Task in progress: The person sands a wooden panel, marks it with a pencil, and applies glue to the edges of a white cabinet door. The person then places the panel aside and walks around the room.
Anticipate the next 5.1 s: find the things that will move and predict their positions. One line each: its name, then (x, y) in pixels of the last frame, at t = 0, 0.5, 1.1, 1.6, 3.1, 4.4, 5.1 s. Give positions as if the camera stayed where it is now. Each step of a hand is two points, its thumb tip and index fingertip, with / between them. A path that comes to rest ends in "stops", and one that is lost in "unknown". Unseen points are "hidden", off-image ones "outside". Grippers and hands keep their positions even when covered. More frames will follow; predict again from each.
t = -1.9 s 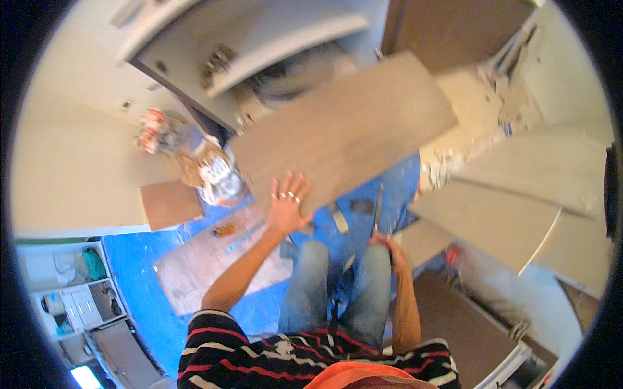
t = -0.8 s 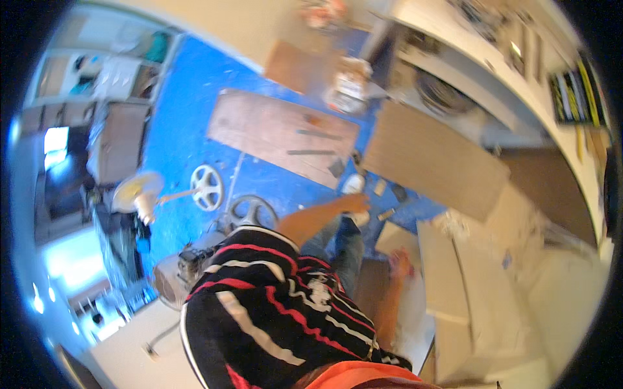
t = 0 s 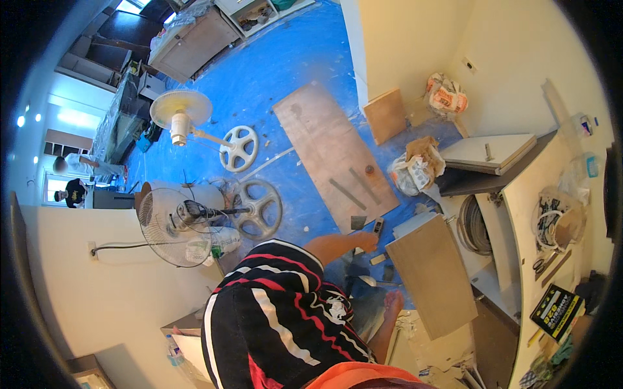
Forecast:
left hand: (374, 250)/(371, 246) (395, 260)/(393, 255) (412, 222)/(406, 213) (410, 220)/(401, 221) (392, 259)/(391, 249) (406, 224)/(401, 224) (410, 233)/(415, 225)
right hand: (397, 292)/(397, 290) (417, 313)/(417, 311) (462, 317)/(462, 318) (466, 320)/(465, 320) (470, 348)/(472, 340) (455, 336)/(449, 333) (448, 337)/(449, 337)

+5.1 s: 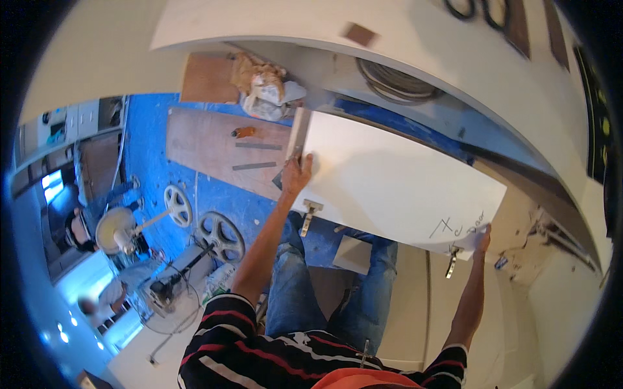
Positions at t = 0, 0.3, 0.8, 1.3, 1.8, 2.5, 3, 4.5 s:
white and wood-grain cabinet door with hinges: (399, 183) (399, 175) (395, 177) (388, 177) (412, 185) (408, 175) (408, 175) (404, 187)
plastic bottle of amber glue: (244, 132) (244, 132) (244, 132) (246, 134) (249, 145) (306, 170) (485, 273) (534, 259)
left hand: (299, 159)/(295, 147) (271, 167)/(259, 157) (258, 176)/(254, 174) (256, 134)/(244, 136) (253, 144)/(248, 143) (303, 182)/(297, 168) (444, 264)/(468, 243) (477, 172)/(476, 165)
right hand: (485, 227)/(488, 224) (472, 213)/(482, 210) (328, 133)/(336, 122) (323, 136)/(339, 125) (329, 140)/(336, 131) (356, 191)/(350, 172) (486, 275)/(485, 261) (531, 258)/(528, 250)

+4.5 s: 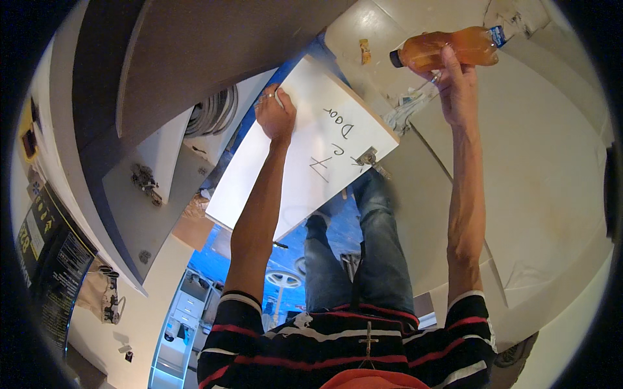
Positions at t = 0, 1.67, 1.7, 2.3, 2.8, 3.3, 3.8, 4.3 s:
plastic bottle of amber glue: (448, 50) (342, 32) (343, 33) (349, 35) (346, 28) (337, 21) (359, 43) (361, 43)
right hand: (449, 49)/(441, 38) (339, 41)/(343, 33) (340, 44)/(345, 33) (342, 46)/(350, 31) (340, 37)/(346, 27) (329, 32)/(337, 21) (354, 55)/(362, 43) (355, 61)/(364, 45)

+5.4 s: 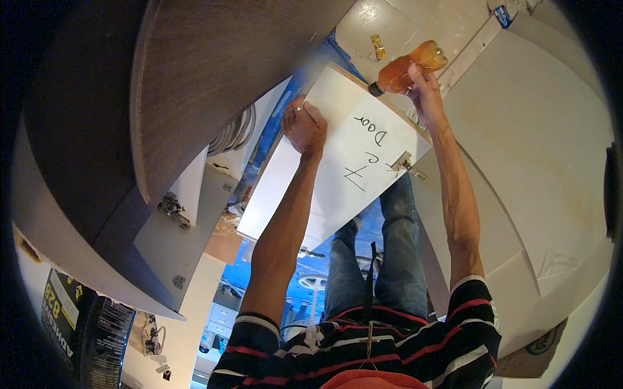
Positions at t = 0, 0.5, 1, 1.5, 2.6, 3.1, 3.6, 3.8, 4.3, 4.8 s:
plastic bottle of amber glue: (410, 69) (383, 52) (391, 60) (381, 49) (427, 90) (437, 97) (440, 103) (439, 101) (446, 109) (443, 104)
right hand: (412, 67)/(407, 61) (378, 67)/(385, 46) (387, 72)/(390, 50) (376, 58)/(379, 41) (418, 92)/(421, 75) (436, 98)/(435, 85) (450, 101)/(439, 92) (442, 102)/(439, 92) (436, 111)/(443, 94) (434, 105)/(441, 91)

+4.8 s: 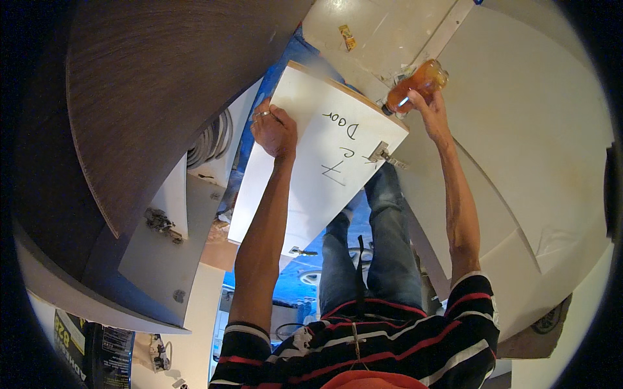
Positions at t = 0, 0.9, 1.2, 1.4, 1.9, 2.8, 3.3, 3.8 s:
plastic bottle of amber glue: (416, 88) (394, 70) (437, 98) (435, 98) (427, 98) (435, 105) stops
right hand: (406, 90)/(413, 74) (388, 80)/(393, 60) (439, 98)/(436, 86) (444, 97)/(436, 87) (423, 101)/(424, 87) (429, 104)/(432, 92) (434, 111)/(438, 97) (434, 110)/(437, 97)

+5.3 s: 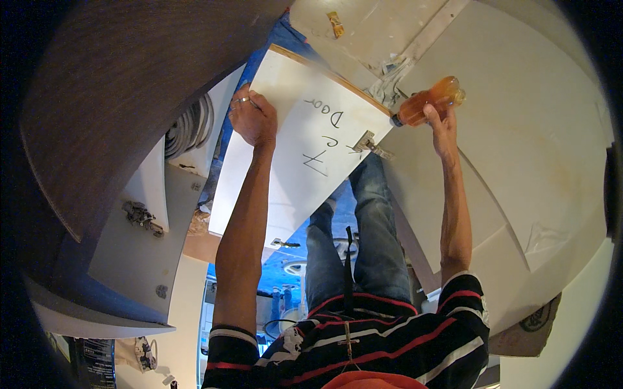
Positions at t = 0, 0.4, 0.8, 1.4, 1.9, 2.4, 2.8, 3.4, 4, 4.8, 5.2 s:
plastic bottle of amber glue: (429, 102) (394, 67) (388, 61) (362, 42) (352, 33) (370, 38) (366, 40) (355, 36) (313, 12) (305, 11) (301, 8)
right hand: (424, 106)/(430, 90) (390, 78)/(397, 61) (380, 68)/(387, 49) (356, 50)/(363, 34) (345, 40)/(351, 24) (370, 38)/(366, 29) (374, 32)/(360, 29) (344, 45)/(350, 25) (301, 17)/(308, 2) (294, 19)/(303, 1) (292, 14)/outside

